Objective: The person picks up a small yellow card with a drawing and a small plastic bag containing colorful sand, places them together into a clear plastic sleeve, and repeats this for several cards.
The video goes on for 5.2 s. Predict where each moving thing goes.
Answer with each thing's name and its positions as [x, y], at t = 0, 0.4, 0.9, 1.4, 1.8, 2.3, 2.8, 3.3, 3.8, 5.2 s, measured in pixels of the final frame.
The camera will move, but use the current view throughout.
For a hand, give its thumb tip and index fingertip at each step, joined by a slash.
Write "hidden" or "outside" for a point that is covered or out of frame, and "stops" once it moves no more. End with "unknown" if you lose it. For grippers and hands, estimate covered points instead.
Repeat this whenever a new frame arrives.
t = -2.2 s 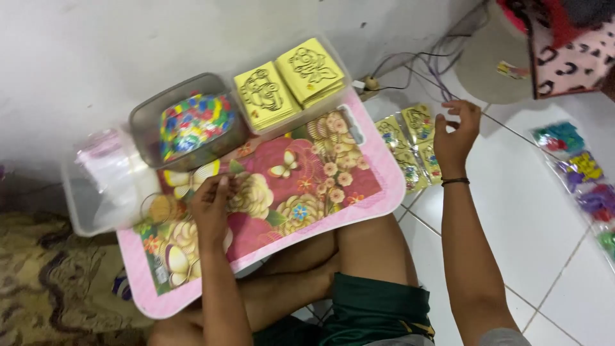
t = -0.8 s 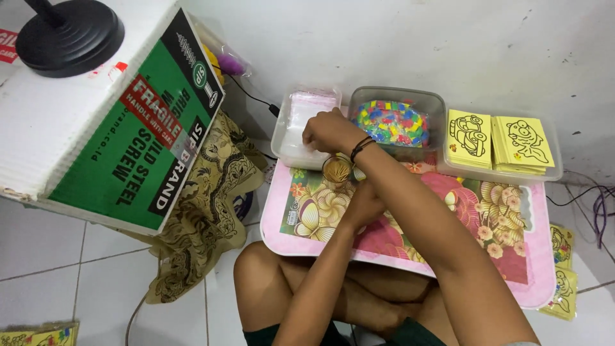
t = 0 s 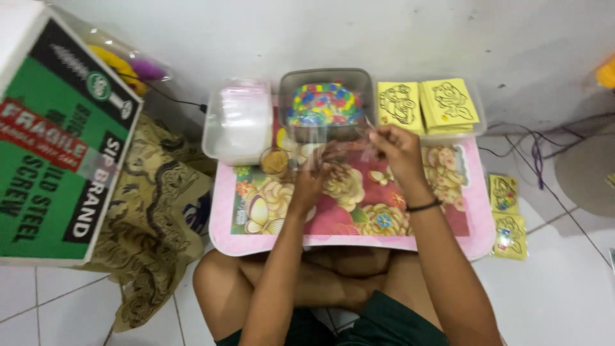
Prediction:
yellow card with car drawing: [399, 105] [399, 105] [399, 105] [399, 105] [399, 105] [399, 105] [399, 105] [399, 105] [390, 103] [367, 140]
clear plastic sleeve: [344, 149] [354, 174] [346, 181] [342, 186] [345, 183] [346, 177] [346, 180] [340, 188] stops
left hand: [333, 160]/[338, 149] [334, 163]/[338, 176] [340, 171]/[335, 185] [340, 168]/[340, 179] [341, 169]/[342, 175] [344, 173]/[338, 177] [341, 167]/[341, 175] [343, 171]/[337, 175] [343, 172]/[336, 177] [343, 173]/[340, 183]
right hand: [372, 136]/[374, 132] [379, 167]/[370, 168] [362, 170]/[359, 173] [364, 166]/[361, 168] [362, 167]/[363, 166] [364, 161]/[366, 165] [367, 154]/[369, 161] [405, 127]/[399, 134] [397, 130]/[392, 107] [391, 127]/[385, 119]

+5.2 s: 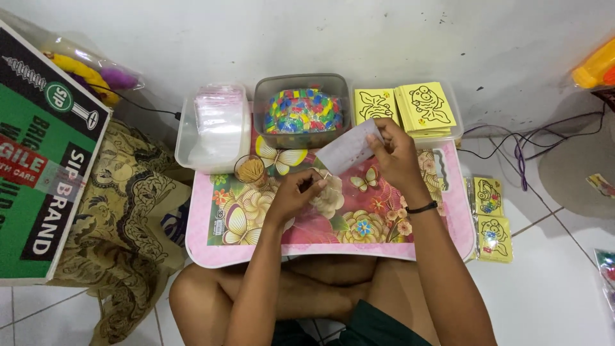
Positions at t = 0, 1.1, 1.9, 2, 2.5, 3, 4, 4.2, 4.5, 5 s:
yellow card with car drawing: [350, 148] [351, 157] [355, 180] [353, 182] [370, 181] [370, 167] [336, 173] [330, 174] [327, 177] [335, 177]
clear plastic sleeve: [318, 200] [319, 200] [316, 206] [315, 207] [334, 189] [340, 181] [340, 173] [338, 174] [335, 177] [343, 176]
left hand: [325, 182]/[322, 192] [327, 185]/[329, 190] [324, 187]/[327, 193] [325, 189]/[324, 197] [290, 162]/[324, 172] [272, 159]/[320, 159] [319, 176]/[321, 166] [319, 177]/[319, 164] [320, 181]/[320, 168] [322, 176]/[317, 193]
right hand: [372, 136]/[366, 128] [373, 149]/[376, 135] [359, 175]/[361, 153] [360, 180]/[361, 156] [375, 180]/[373, 151] [391, 174]/[387, 167] [366, 174]/[366, 165] [362, 180]/[362, 170] [361, 185]/[358, 173] [367, 177]/[364, 174]

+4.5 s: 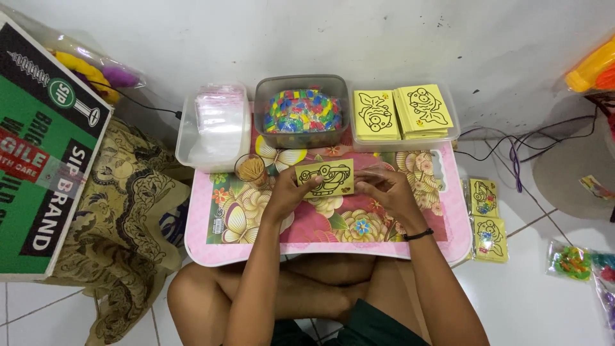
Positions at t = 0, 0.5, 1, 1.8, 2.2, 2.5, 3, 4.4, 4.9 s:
small bag of colorful sand: hidden hidden hidden hidden hidden hidden [314, 93] [363, 173] [360, 173]
left hand: [318, 183]/[318, 170] [320, 177]/[315, 195] [316, 171]/[312, 191] [317, 173]/[318, 185] [304, 167]/[309, 159] [306, 167]/[312, 159] [306, 167]/[312, 159] [305, 171]/[313, 171] [310, 172]/[315, 178]
right hand: [358, 186]/[356, 174] [364, 178]/[362, 176] [372, 171]/[364, 172] [361, 178]/[359, 177] [387, 147]/[393, 137] [332, 108]/[332, 109] [326, 99]/[321, 95] [363, 170]/[368, 156] [360, 175]/[362, 157]

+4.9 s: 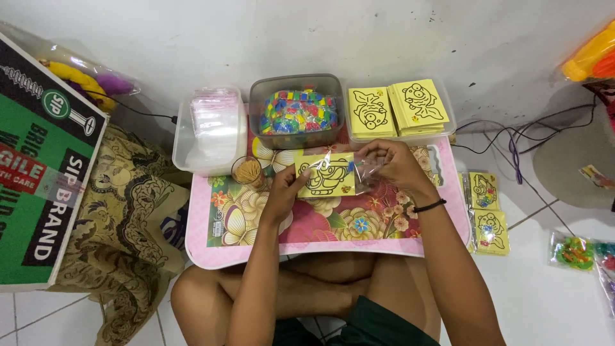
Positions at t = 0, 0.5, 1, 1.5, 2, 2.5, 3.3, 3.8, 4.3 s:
clear plastic sleeve: [335, 174] [336, 180] [336, 183] [337, 186] [335, 185] [335, 184] [339, 182] [339, 184] [336, 176]
small bag of colorful sand: [359, 168] [358, 174] [352, 177] [335, 178] [335, 183] [334, 182] [324, 176] [323, 176] [318, 170]
left hand: [309, 169]/[315, 174] [312, 173]/[315, 183] [313, 175]/[316, 184] [320, 180]/[319, 189] [318, 178]/[317, 185] [325, 184]/[318, 186] [317, 175]/[316, 191] [318, 177]/[316, 194] [313, 170]/[310, 186]
right hand: [359, 170]/[361, 152] [357, 178]/[358, 169] [353, 182]/[356, 176] [342, 186]/[350, 177] [339, 182]/[345, 177] [339, 176]/[348, 179] [340, 178]/[342, 171] [339, 183]/[344, 175] [348, 173]/[357, 167]

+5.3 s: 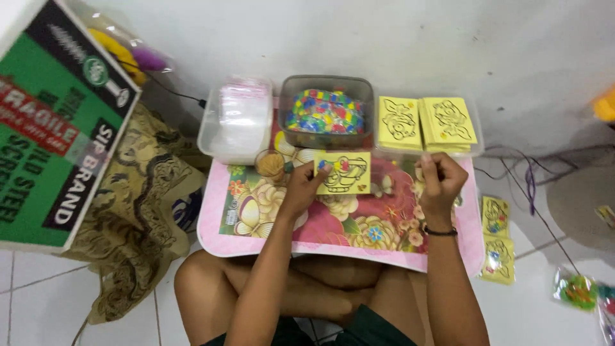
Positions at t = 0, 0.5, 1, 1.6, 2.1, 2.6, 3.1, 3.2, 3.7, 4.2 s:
yellow card with car drawing: [343, 173] [355, 169] [358, 170] [346, 171] stops
clear plastic sleeve: [354, 173] [366, 170] [368, 171] [356, 171] stops
wooden toothpick: hidden hidden [281, 165] [357, 148] [389, 166] [386, 169] [364, 176] [361, 175] hidden hidden
left hand: [329, 164]/[328, 175] [327, 170]/[329, 179] [328, 172]/[327, 182] [333, 164]/[332, 175] [325, 160]/[326, 173] [328, 160]/[328, 174] [333, 165]/[336, 175] [332, 166]/[334, 177] [339, 174]/[336, 171] [339, 174]/[336, 170]
right hand: [425, 152]/[418, 168] [285, 179]/[283, 165] [299, 172]/[297, 169] [366, 155]/[367, 147] [404, 164]/[402, 160] [392, 171]/[389, 164] [371, 180]/[372, 172] stops

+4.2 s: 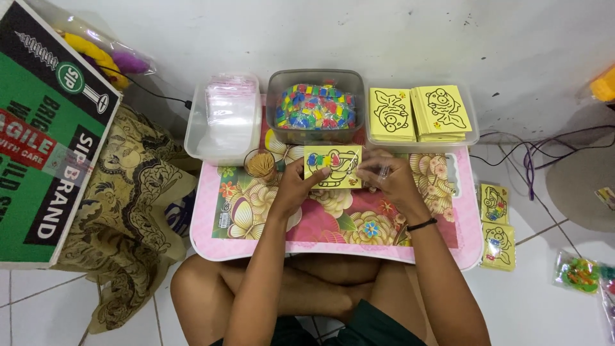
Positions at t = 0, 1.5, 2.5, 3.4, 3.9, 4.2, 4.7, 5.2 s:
yellow card with car drawing: [332, 167] [329, 162] [350, 163] [346, 185] [349, 188] [349, 187] [347, 184] [346, 182]
clear plastic sleeve: [343, 167] [341, 162] [358, 153] [347, 176] [349, 182] stops
small bag of colorful sand: [323, 161] [319, 157] [344, 172] [342, 198] [347, 201] [349, 199] [346, 196] [345, 195]
right hand: [356, 175]/[358, 166] [399, 152]/[348, 163] [382, 155]/[407, 129] [365, 163]/[363, 153] [364, 166]/[364, 164] [364, 164]/[366, 163] [367, 164]/[363, 153] [369, 162]/[367, 153]

